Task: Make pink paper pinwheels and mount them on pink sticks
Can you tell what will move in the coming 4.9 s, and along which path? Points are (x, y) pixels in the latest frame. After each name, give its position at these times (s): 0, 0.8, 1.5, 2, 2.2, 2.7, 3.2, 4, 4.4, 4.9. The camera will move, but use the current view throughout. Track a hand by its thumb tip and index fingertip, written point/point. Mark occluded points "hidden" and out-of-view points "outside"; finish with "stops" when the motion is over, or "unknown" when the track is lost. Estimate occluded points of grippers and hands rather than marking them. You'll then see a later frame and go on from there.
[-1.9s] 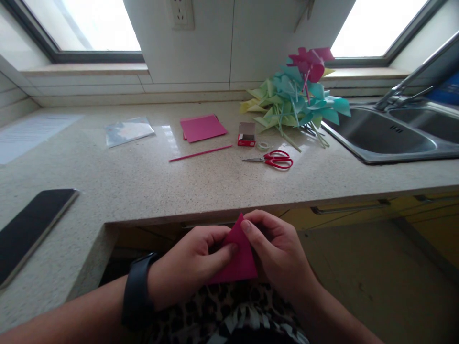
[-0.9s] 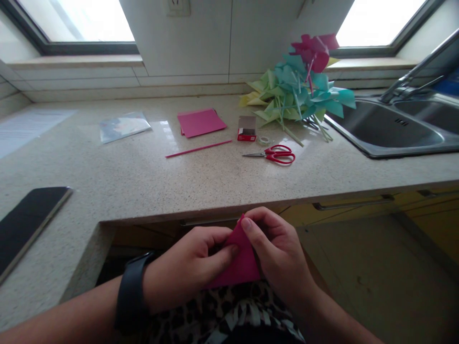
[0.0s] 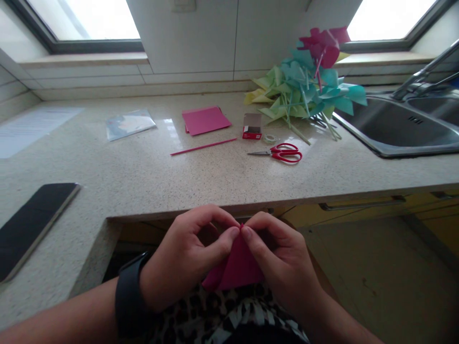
folded pink paper: (238, 264) (233, 263) (240, 260) (240, 259) (244, 249) (246, 242) (247, 232) (246, 233) (246, 231) (246, 229)
left hand: (239, 230)/(238, 234) (237, 230)/(230, 237) (234, 222)/(228, 231) (240, 227)/(233, 233) (234, 220)/(231, 226) (227, 214)/(225, 217) (219, 210)/(216, 212) (219, 208)/(217, 209) (222, 206)/(219, 207) (223, 205)/(218, 207)
right hand: (242, 230)/(242, 244) (238, 237)/(238, 244) (243, 234)/(244, 244) (244, 238)/(244, 241) (252, 234)/(252, 239) (257, 231)/(256, 230) (262, 231)/(258, 222) (267, 230)/(263, 218) (267, 228)/(264, 223) (268, 229)/(266, 220)

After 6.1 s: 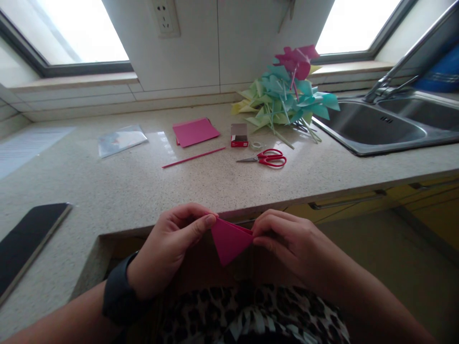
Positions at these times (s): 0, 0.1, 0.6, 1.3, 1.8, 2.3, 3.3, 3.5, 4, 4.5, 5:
folded pink paper: (229, 238) (231, 238) (232, 236) (233, 227) (234, 227) (241, 231) (239, 249) (238, 247) (233, 236) (228, 230) (225, 224)
left hand: (217, 217)/(215, 222) (217, 218)/(215, 222) (210, 215)/(208, 216) (207, 208)/(203, 211) (205, 210)/(203, 210) (210, 212)/(212, 218) (229, 235)/(231, 243) (229, 233)/(231, 238) (225, 224)/(225, 230) (221, 219)/(221, 224) (217, 215)/(217, 220)
right hand: (253, 237)/(254, 243) (255, 234)/(256, 242) (258, 230)/(265, 228) (251, 219)/(246, 219) (254, 214)/(252, 224) (261, 215)/(261, 227) (244, 226)/(243, 237) (244, 225)/(241, 233) (245, 221)/(244, 227) (248, 218)/(248, 227) (250, 216)/(252, 227)

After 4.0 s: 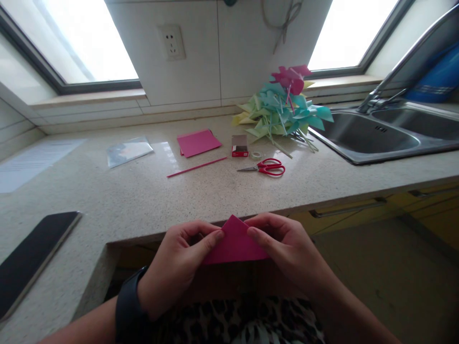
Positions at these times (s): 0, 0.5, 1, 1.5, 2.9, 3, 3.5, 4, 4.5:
folded pink paper: (235, 244) (230, 238) (227, 233) (226, 230) (242, 250) (243, 255) (239, 236) (234, 204) (228, 194)
left hand: (227, 231)/(227, 238) (223, 227)/(224, 232) (219, 224)/(219, 228) (217, 222)/(216, 224) (229, 240)/(233, 238) (230, 241)/(234, 241) (227, 229)/(226, 232) (210, 223)/(226, 205) (220, 227)/(226, 205)
right hand: (246, 229)/(245, 235) (249, 227)/(249, 236) (251, 224)/(253, 236) (254, 223)/(258, 235) (259, 225)/(259, 231) (260, 223)/(262, 234) (243, 230)/(243, 215) (240, 196)/(234, 193) (234, 217)/(223, 206)

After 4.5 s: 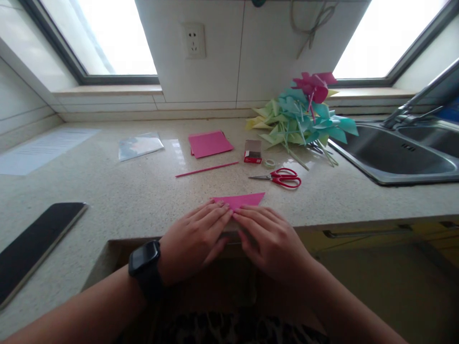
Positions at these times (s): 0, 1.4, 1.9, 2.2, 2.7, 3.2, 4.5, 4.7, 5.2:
folded pink paper: (238, 203) (238, 203) (242, 204) (243, 204) (242, 205) (242, 205) (242, 222) (243, 222) (240, 234)
left hand: (227, 238)/(234, 214) (235, 240)/(237, 217) (232, 236)/(236, 212) (232, 238)/(241, 223) (233, 239)/(242, 224) (233, 239)/(235, 217) (225, 242)/(235, 213) (225, 242)/(234, 213) (229, 236)/(234, 227)
right hand: (243, 229)/(233, 215) (250, 239)/(235, 218) (254, 244)/(238, 224) (253, 242)/(239, 222) (265, 232)/(258, 211) (265, 237)/(264, 218) (266, 228)/(254, 205) (274, 225)/(264, 202) (259, 236)/(249, 227)

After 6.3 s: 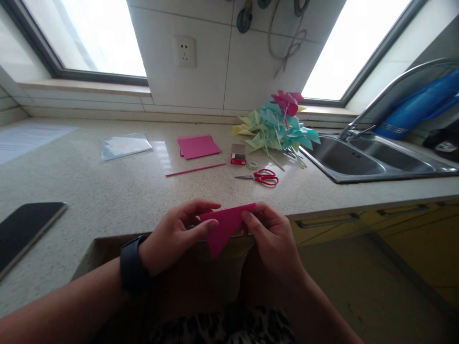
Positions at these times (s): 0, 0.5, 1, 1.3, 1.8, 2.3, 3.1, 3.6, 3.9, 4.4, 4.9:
folded pink paper: (224, 225) (208, 201) (204, 200) (201, 200) (208, 215) (206, 217) (208, 220) (210, 224) (211, 225) (216, 243) (216, 244)
red-handled scissors: (260, 178) (261, 177) (261, 179) (269, 203) (279, 264) (280, 267) (278, 265) (275, 264) (282, 268) (282, 274) (280, 273)
left hand: (219, 222)/(221, 211) (207, 201)/(210, 207) (204, 206)/(201, 203) (204, 205)/(200, 206) (210, 219)/(210, 219) (207, 219)/(215, 225) (209, 221)/(214, 229) (212, 225)/(214, 230) (214, 231)/(215, 230) (221, 253)/(228, 259) (221, 254)/(228, 259)
right hand: (241, 212)/(241, 218) (267, 175)/(264, 172) (262, 178)/(263, 179) (271, 208)/(266, 213) (296, 282)/(262, 284) (298, 286)/(269, 298) (294, 288)/(266, 298) (286, 286)/(264, 294) (302, 293)/(272, 298) (300, 294)/(281, 300) (300, 291)/(279, 301)

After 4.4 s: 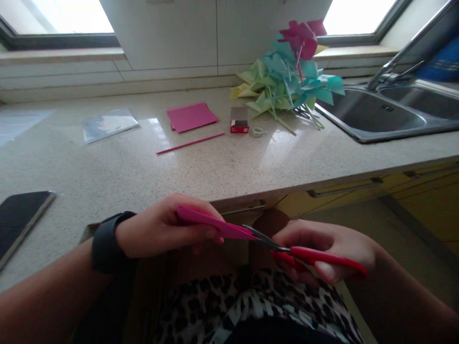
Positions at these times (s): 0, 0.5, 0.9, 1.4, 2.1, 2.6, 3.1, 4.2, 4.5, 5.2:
folded pink paper: (214, 223) (214, 224) (215, 223) (213, 223) (213, 224) (213, 224) (215, 227) (220, 230) (221, 231) (224, 230)
left hand: (219, 235)/(229, 239) (219, 235)/(229, 239) (220, 234)/(227, 237) (216, 233)/(225, 237) (216, 234)/(227, 237) (216, 232)/(226, 238) (219, 236)/(230, 240) (226, 245)/(237, 244) (223, 243)/(237, 243) (224, 239)/(243, 226)
right hand: (322, 280)/(294, 278) (322, 276)/(292, 279) (326, 269)/(300, 279) (322, 264)/(305, 275) (316, 268)/(308, 276) (324, 271)/(311, 277) (321, 266)/(306, 277) (315, 279)/(308, 283) (311, 274)/(306, 280) (309, 274)/(306, 275)

